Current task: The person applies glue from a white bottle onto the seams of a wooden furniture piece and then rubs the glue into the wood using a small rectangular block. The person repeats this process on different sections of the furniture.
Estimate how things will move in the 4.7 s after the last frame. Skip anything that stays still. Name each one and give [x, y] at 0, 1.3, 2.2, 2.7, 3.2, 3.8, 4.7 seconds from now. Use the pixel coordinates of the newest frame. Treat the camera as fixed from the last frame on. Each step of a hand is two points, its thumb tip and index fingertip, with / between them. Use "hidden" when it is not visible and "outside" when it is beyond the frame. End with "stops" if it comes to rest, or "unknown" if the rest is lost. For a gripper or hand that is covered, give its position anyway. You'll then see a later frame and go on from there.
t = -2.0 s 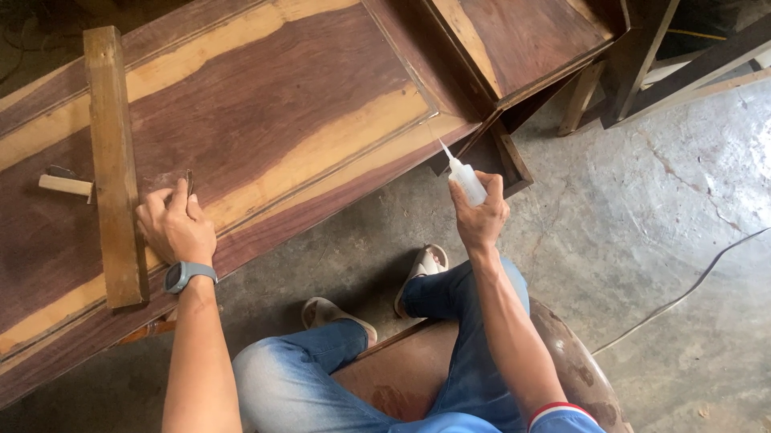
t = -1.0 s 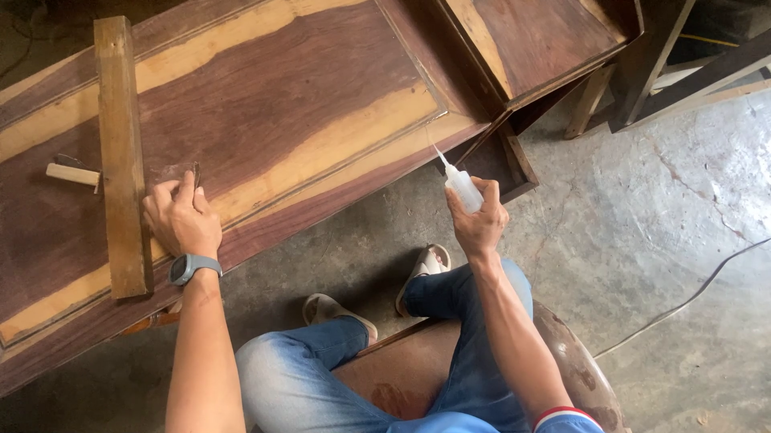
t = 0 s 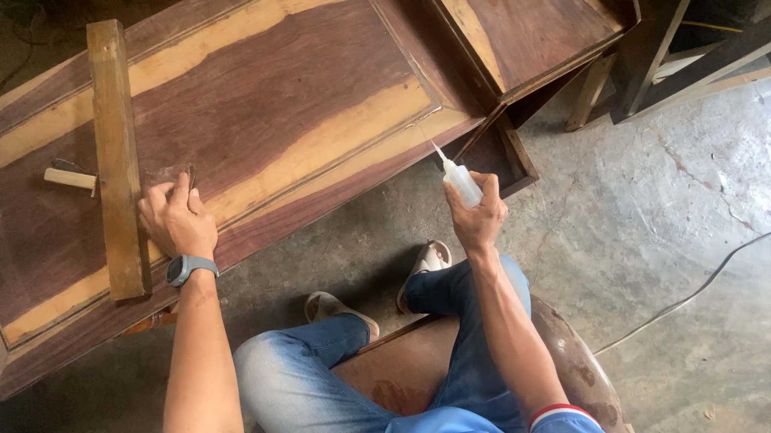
white plastic glue bottle: [463, 185] [466, 184] [473, 168] [294, 132] [239, 129] [233, 132] [233, 132]
brown rectangular piece of sandpaper: [192, 177] [192, 178] [195, 186] [197, 191] [262, 209] [356, 235] [414, 141]
left hand: [195, 192]/[186, 175] [195, 192]/[186, 175] [200, 191]/[191, 177] [208, 204]/[195, 189] [187, 212]/[187, 204] [350, 212]/[352, 214] [351, 90]/[359, 94]
right hand: [445, 185]/[470, 176] [448, 182]/[474, 176] [459, 176]/[473, 164] [282, 151]/[304, 117] [237, 154]/[253, 108] [369, 233]/[361, 206] [423, 161]/[409, 140]

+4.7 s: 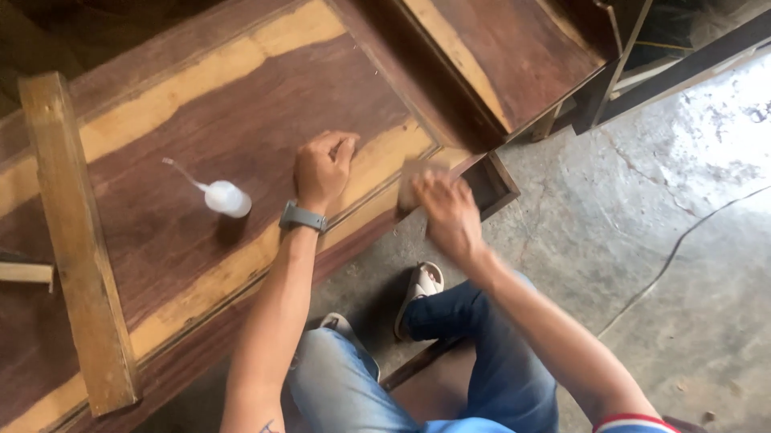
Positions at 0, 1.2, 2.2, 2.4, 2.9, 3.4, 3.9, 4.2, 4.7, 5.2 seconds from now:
brown rectangular piece of sandpaper: [419, 183] [414, 169] [414, 132] [410, 179] [410, 140] [411, 136] [397, 176] [394, 160] [398, 151] [399, 171]
left hand: [352, 137]/[359, 139] [311, 123]/[324, 120] [317, 126]/[328, 126] [321, 123]/[331, 122] [322, 126]/[333, 127] [336, 136]/[344, 134] [415, 205]/[420, 177] [417, 180]/[417, 157] [425, 167]/[428, 145] [424, 192]/[434, 175]
right hand: [429, 202]/[413, 182] [430, 183]/[414, 166] [426, 134]/[418, 116] [421, 197]/[410, 182] [435, 148]/[428, 126] [424, 139]/[417, 119] [438, 216]/[433, 183] [497, 175]/[519, 152] [496, 172]/[515, 150] [479, 178]/[500, 132]

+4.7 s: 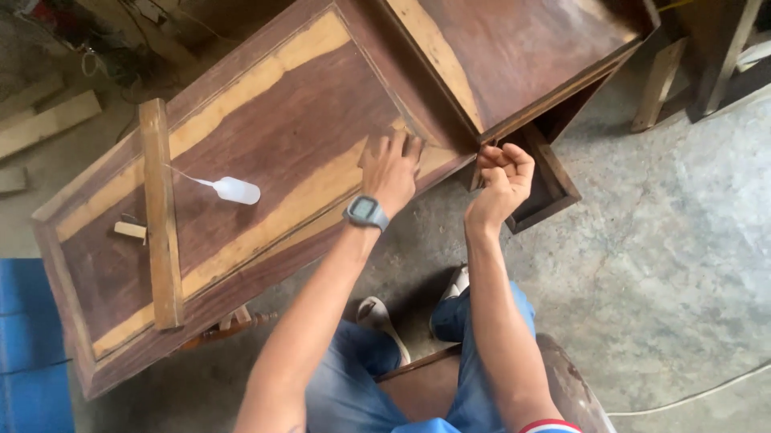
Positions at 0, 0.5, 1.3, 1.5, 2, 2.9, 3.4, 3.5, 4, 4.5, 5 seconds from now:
brown rectangular piece of sandpaper: [385, 148] [387, 168] [400, 148] [400, 132] [399, 146] [400, 146] [356, 109] [354, 101] [350, 94] [389, 204] [392, 270]
left hand: [414, 164]/[419, 142] [410, 189]/[427, 172] [437, 163]/[441, 143] [452, 144]/[447, 126] [433, 165]/[441, 151] [434, 159]/[438, 135] [385, 108]/[392, 87] [384, 95]/[392, 80] [370, 97]/[376, 79] [407, 224]/[424, 212] [373, 249]/[375, 240]
right hand: [487, 172]/[508, 148] [471, 177]/[498, 127] [467, 179]/[500, 129] [467, 180]/[497, 130] [470, 177]/[498, 129] [473, 178]/[499, 131] [473, 177]/[494, 135] [473, 176]/[497, 133] [477, 177]/[499, 135] [485, 174]/[506, 135] [397, 268]/[394, 232]

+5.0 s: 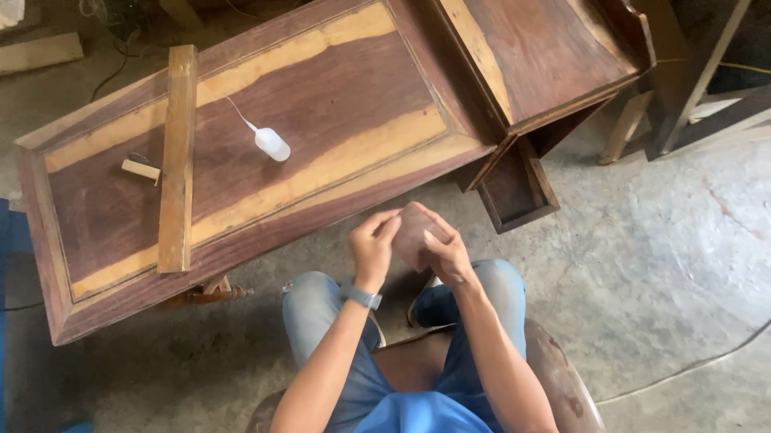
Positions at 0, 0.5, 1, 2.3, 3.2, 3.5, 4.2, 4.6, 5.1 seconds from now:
white plastic glue bottle: [272, 144] [272, 144] [272, 144] [309, 90] [308, 93] [311, 92] [315, 95] [322, 96] [334, 101]
brown rectangular piece of sandpaper: [413, 237] [460, 162] [461, 152] [460, 144] [456, 168] [457, 163] [456, 158] [461, 149] [457, 162]
left hand: [398, 216]/[400, 209] [380, 202]/[374, 159] [357, 174]/[352, 154] [339, 94]/[322, 84] [337, 96]/[322, 86] [338, 96]/[323, 86] [343, 99]/[328, 90] [348, 102]/[334, 90] [358, 109]/[338, 88]
right hand: [423, 233]/[419, 204] [451, 195]/[438, 159] [441, 175]/[447, 137] [463, 151]/[450, 125] [458, 187]/[444, 155] [458, 180]/[442, 151] [456, 175]/[445, 145] [463, 161]/[453, 132] [456, 181]/[445, 148]

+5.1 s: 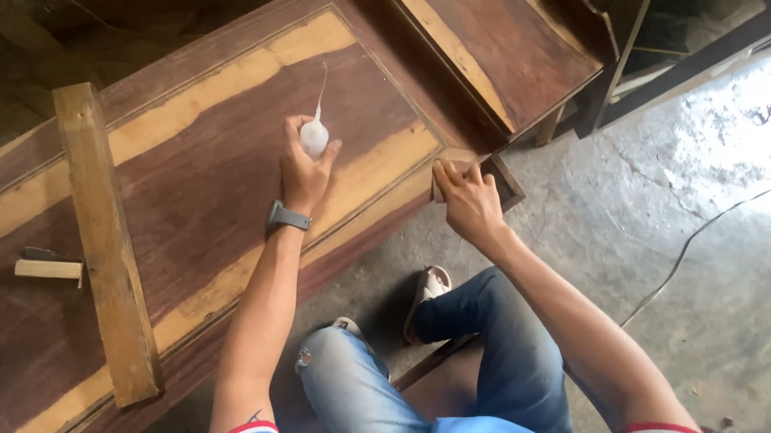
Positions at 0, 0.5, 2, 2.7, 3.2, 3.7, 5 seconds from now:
white plastic glue bottle: [314, 138] [271, 132] [199, 295] [390, 224] [508, 195] [503, 233] [486, 229]
brown rectangular piece of sandpaper: [448, 179] [406, 206] [364, 172] [353, 184] [348, 157] [350, 156] [338, 135]
left hand: [339, 141]/[311, 122] [297, 133]/[273, 125] [224, 279]/[203, 275] [400, 223]/[372, 198] [370, 182]/[360, 159] [347, 151]/[343, 158] [341, 147]/[333, 146]
right hand: [454, 199]/[435, 167] [405, 219]/[388, 192] [341, 192]/[353, 143] [402, 257]/[395, 197] [508, 201]/[514, 179] [505, 228]/[508, 225] [472, 223]/[492, 216]

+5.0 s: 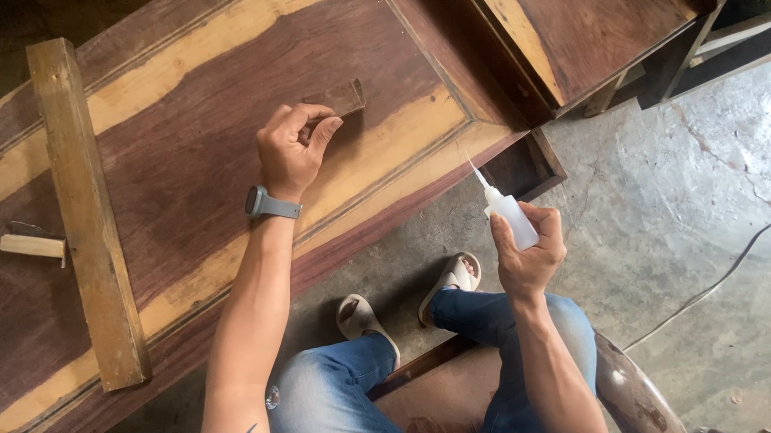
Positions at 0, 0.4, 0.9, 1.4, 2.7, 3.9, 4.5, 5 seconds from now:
white plastic glue bottle: [511, 221] [505, 224] [495, 226] [496, 229] [472, 248] [439, 255] [388, 265] [356, 184]
brown rectangular piece of sandpaper: [336, 100] [337, 99] [334, 100] [333, 98] [335, 97] [221, 130] [207, 130] [183, 104]
left hand: [339, 116]/[331, 114] [337, 114]/[330, 113] [334, 110]/[325, 111] [332, 106]/[321, 106] [328, 105]/[320, 107] [166, 130]/[186, 163] [140, 126]/[173, 153] [154, 128]/[151, 127]
right hand: [494, 213]/[520, 206] [484, 219]/[514, 211] [475, 222]/[505, 214] [473, 226]/[504, 217] [452, 248]/[481, 237] [438, 258]/[442, 244] [377, 260]/[396, 260] [343, 207]/[366, 170]

